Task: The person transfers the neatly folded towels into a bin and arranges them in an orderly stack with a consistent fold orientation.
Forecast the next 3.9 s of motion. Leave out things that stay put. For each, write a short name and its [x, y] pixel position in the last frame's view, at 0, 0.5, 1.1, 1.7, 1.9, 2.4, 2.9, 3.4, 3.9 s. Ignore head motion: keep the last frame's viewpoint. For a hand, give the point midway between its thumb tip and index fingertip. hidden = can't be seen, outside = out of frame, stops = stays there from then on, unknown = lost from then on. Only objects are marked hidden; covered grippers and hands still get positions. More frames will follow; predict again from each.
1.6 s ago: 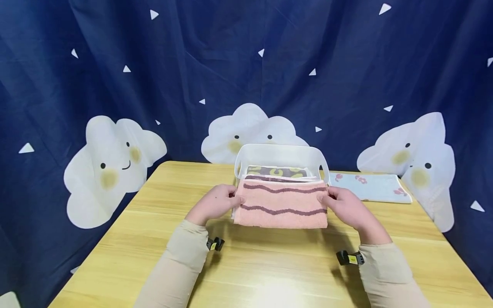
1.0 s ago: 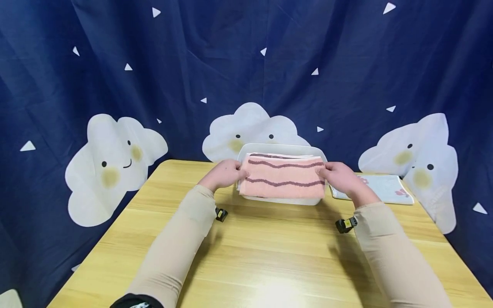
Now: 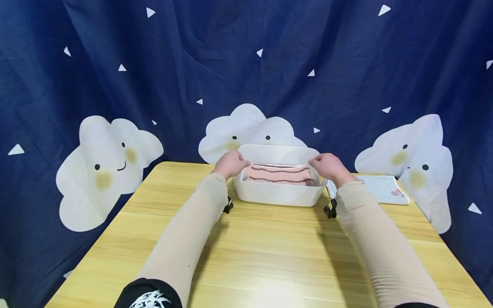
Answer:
right hand: [311, 163] [311, 160] [327, 161] [356, 178] [358, 181] [348, 182] [347, 183] [345, 190] [345, 190]

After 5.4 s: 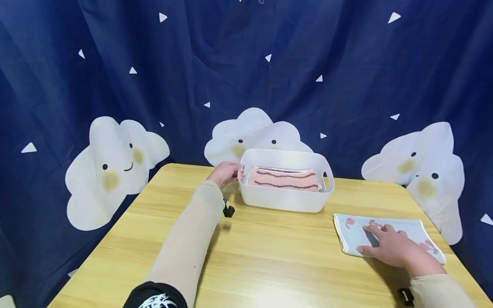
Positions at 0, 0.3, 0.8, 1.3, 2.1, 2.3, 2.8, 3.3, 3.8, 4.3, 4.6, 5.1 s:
light blue floral towel: [386, 238] [384, 238] [370, 239] [342, 237] [289, 235] [283, 233] [283, 232] [285, 234] [285, 233] [283, 235] [283, 234] [283, 226]
left hand: [241, 167] [241, 166] [241, 166] [241, 167] [241, 167] [240, 167] [237, 166] [239, 198] [242, 229] [242, 232] [242, 231] [242, 222]
right hand: [362, 238] [360, 239] [346, 240] [319, 241] [269, 236] [263, 235] [269, 234] [313, 219] [322, 235] [318, 240] [318, 236] [319, 228]

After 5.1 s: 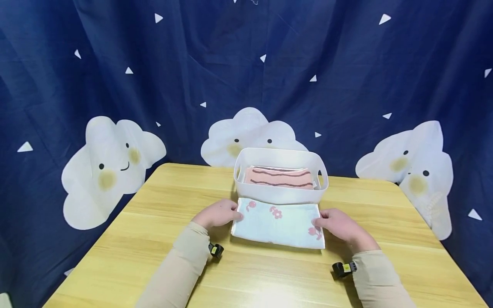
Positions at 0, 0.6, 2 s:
light blue floral towel: [278, 223] [280, 208] hidden
left hand: [238, 220] [237, 206] unknown
right hand: [313, 225] [319, 210] unknown

